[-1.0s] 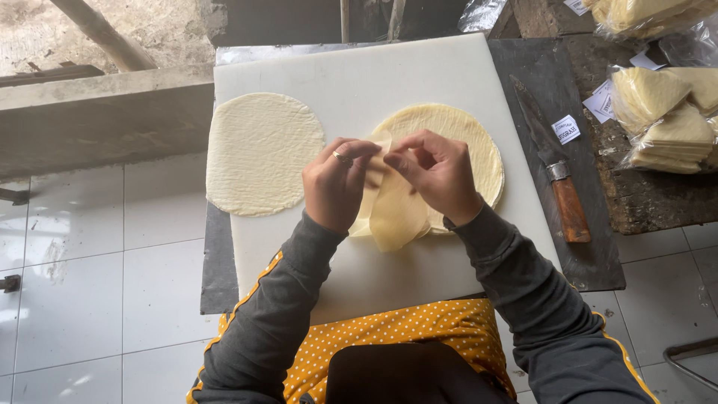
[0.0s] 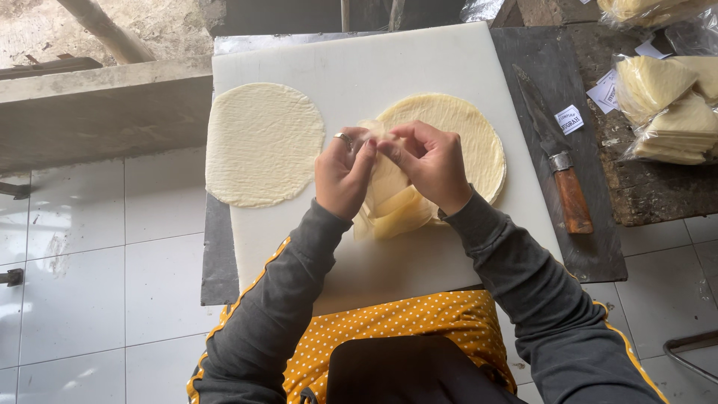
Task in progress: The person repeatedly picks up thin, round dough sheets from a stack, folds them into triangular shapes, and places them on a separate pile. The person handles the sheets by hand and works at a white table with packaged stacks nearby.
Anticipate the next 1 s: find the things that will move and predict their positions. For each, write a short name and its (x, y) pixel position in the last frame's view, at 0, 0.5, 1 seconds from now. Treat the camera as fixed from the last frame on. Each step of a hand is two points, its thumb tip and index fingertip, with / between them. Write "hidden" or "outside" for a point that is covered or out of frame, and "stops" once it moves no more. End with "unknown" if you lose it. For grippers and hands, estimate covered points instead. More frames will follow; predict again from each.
thin translucent dough sheet: (390, 191) (383, 172) (388, 173)
left hand: (373, 144)/(369, 137) (351, 130)/(347, 126) (353, 130)/(350, 119)
right hand: (383, 146)/(391, 137) (406, 125)/(409, 132) (404, 127)/(412, 128)

